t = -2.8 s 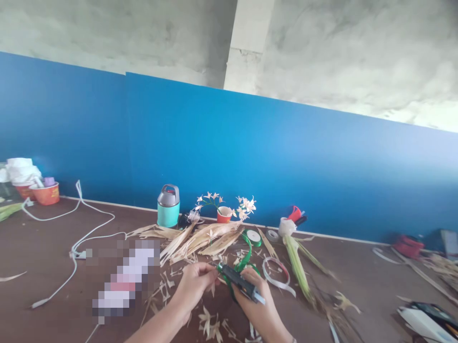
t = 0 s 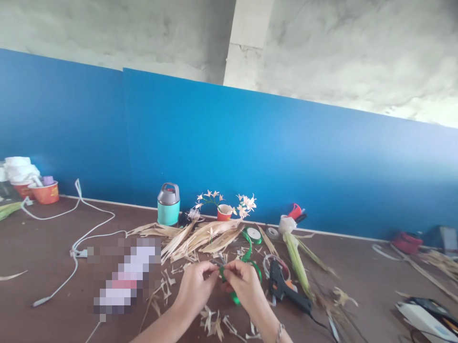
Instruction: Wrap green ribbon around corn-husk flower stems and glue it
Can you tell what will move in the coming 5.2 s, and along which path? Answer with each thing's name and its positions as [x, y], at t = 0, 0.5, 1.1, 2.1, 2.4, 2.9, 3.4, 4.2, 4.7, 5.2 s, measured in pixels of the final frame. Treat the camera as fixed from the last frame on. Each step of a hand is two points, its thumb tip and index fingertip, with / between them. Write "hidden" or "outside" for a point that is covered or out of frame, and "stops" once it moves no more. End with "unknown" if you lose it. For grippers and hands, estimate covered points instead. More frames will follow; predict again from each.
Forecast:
left hand: [217, 272]/[223, 280] [215, 273]/[221, 281] [214, 273]/[219, 281] [211, 272]/[217, 276] [211, 272]/[216, 277] [212, 274]/[219, 279] [210, 278]/[221, 267] [219, 269]/[225, 278] stops

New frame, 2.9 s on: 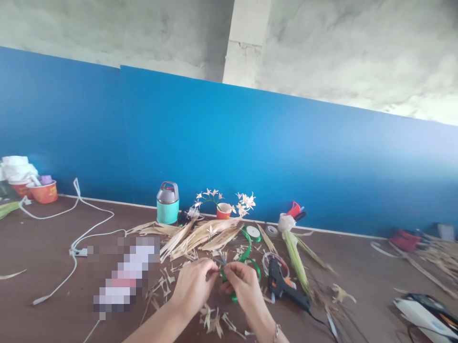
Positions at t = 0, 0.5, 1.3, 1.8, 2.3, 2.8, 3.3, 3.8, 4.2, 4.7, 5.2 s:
corn-husk flower: [219, 272] [219, 272] [219, 271] [219, 271] [218, 271] [217, 273] [217, 273] [216, 281] [216, 290] [215, 294] [212, 297]
green satin ribbon: [223, 273] [223, 274] [222, 274] [221, 274] [221, 275] [220, 276] [244, 257] stops
left hand: [212, 272]/[218, 276] [209, 276]/[221, 265] [218, 267]/[224, 276] [216, 268]/[223, 278] [215, 268]/[222, 277] [219, 273]/[220, 278] [223, 271]/[221, 279] [221, 279]/[223, 290] [224, 280]/[225, 287] [222, 270]/[220, 274] [220, 282]/[217, 288]
right hand: [222, 264]/[223, 278] [223, 265]/[224, 275] [221, 270]/[221, 277] [220, 270]/[220, 276] [222, 271]/[219, 277] [219, 271]/[219, 278] [219, 271]/[218, 271] [219, 269]/[221, 281] [223, 267]/[227, 280] [222, 270]/[225, 281] [217, 272]/[222, 281]

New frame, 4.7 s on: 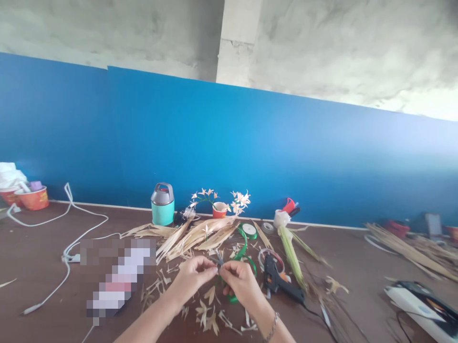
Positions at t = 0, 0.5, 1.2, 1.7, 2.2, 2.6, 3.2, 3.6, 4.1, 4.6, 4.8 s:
black-handled scissors: [220, 263] [220, 263] [226, 266] [235, 253] [246, 293] [241, 297] [227, 295] [225, 298] [220, 294] stops
corn-husk flower: [211, 293] [208, 296] [205, 275] [208, 273] [209, 270] [211, 270] [217, 278] stops
green satin ribbon: [240, 254] [241, 253] [220, 274] [225, 269] [227, 265] stops
left hand: [217, 268]/[215, 273] [216, 280]/[213, 286] [209, 257]/[206, 267] [210, 256]/[205, 268] [209, 256]/[205, 260] [209, 258]/[205, 259] [214, 264]/[210, 267] stops
right hand: [217, 268]/[221, 279] [213, 270]/[218, 280] [230, 273]/[228, 268] [241, 264]/[233, 251] [238, 298]/[232, 288] [234, 304]/[228, 293] [218, 300]/[214, 285] [213, 296]/[213, 283] [211, 293]/[211, 285] [213, 289]/[211, 284] [212, 288]/[211, 284]

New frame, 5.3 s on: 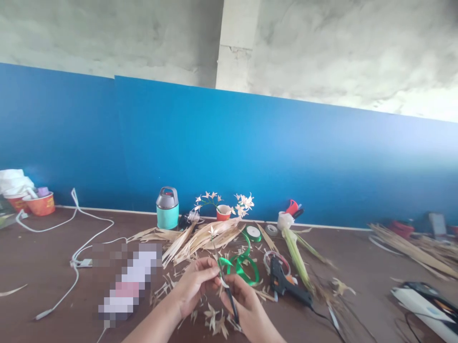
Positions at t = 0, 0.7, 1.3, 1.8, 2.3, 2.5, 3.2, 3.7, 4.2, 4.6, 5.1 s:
black-handled scissors: [230, 295] [229, 292] [235, 259] [234, 263] [228, 265] [223, 268] [221, 275] [221, 277] [222, 281] [224, 282] [226, 282]
corn-husk flower: [223, 282] [221, 285] [218, 293] [214, 294] [209, 279] [209, 278] [201, 268] stops
green satin ribbon: [237, 267] [238, 266] [224, 265] [219, 260] [218, 263] [219, 269] [217, 262] stops
left hand: [222, 269]/[217, 271] [222, 270]/[217, 273] [224, 272]/[216, 277] [226, 273]/[221, 285] [218, 260]/[213, 271] [217, 260]/[212, 272] [206, 250]/[204, 260] [207, 250]/[204, 259] [208, 251]/[206, 259] [204, 252]/[204, 256] [204, 254]/[206, 256]
right hand: [220, 293]/[219, 289] [221, 292]/[220, 290] [225, 267]/[229, 254] [222, 268]/[229, 257] [228, 277]/[225, 264] [230, 284]/[222, 266] [222, 289]/[217, 273] [220, 291]/[217, 276] [212, 292]/[214, 278] [216, 290]/[216, 281] [218, 289]/[218, 283]

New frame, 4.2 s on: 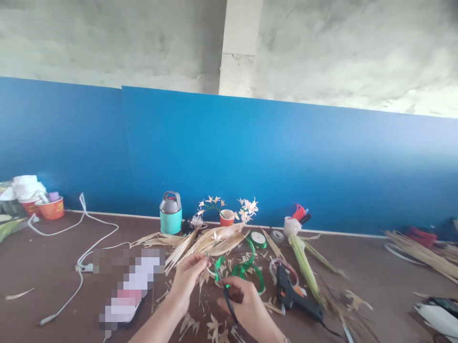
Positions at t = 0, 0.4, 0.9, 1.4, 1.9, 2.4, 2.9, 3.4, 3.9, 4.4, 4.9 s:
black-handled scissors: [225, 291] [228, 291] [230, 292] [230, 290] [231, 291] [231, 290] [229, 283] [228, 284] [241, 277] [249, 269] [241, 275]
corn-husk flower: [204, 275] [203, 273] [205, 272] [205, 272] [206, 273] [208, 277] [209, 279] [213, 284] [210, 288] [217, 289] [215, 284]
green satin ribbon: [220, 269] [219, 268] [219, 268] [219, 268] [219, 268] [219, 268] [219, 271] [221, 269] [223, 276] [230, 277] [225, 277]
left hand: [211, 258]/[209, 266] [207, 259]/[207, 263] [207, 261]/[209, 263] [208, 262]/[210, 264] [208, 263]/[211, 265] [211, 264]/[213, 267] [216, 263]/[217, 272] [218, 268]/[219, 279] [219, 268]/[217, 283] [223, 275]/[226, 277] [229, 280]/[228, 282]
right hand: [215, 302]/[217, 287] [219, 300]/[219, 290] [221, 299]/[221, 293] [224, 298]/[225, 294] [223, 298]/[223, 294] [222, 296]/[224, 292] [227, 287]/[224, 287] [228, 287]/[223, 289] [229, 277]/[232, 265] [238, 271]/[242, 262] [233, 277]/[237, 270]

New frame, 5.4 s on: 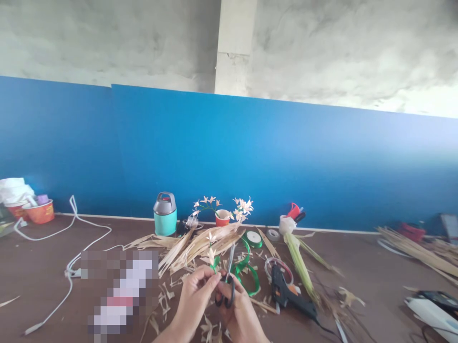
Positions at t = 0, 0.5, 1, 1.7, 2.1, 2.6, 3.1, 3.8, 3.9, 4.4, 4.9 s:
black-handled scissors: [228, 280] [229, 280] [227, 279] [224, 302] stops
corn-husk flower: [210, 257] [205, 253] [211, 256] [215, 268] [225, 286] [220, 277] [218, 273] [219, 273] [220, 273] [219, 270] [218, 270]
green satin ribbon: [216, 267] [215, 273] [217, 277] [243, 265] stops
left hand: [222, 274]/[219, 292] [212, 267]/[215, 276] [212, 269]/[207, 282] [213, 274]/[209, 285] [221, 283]/[217, 294] [217, 278]/[212, 287] [208, 274]/[209, 281] [213, 276]/[209, 284] [211, 276]/[209, 285] [207, 276]/[207, 281] [206, 279]/[207, 288]
right hand: [219, 283]/[224, 275] [218, 281]/[221, 272] [227, 287]/[231, 283] [228, 276]/[228, 288] [229, 274]/[233, 284] [227, 276]/[232, 289] [231, 269]/[228, 287] [221, 284]/[225, 297] [220, 285]/[224, 297] [225, 281]/[230, 280] [225, 288]/[218, 294]

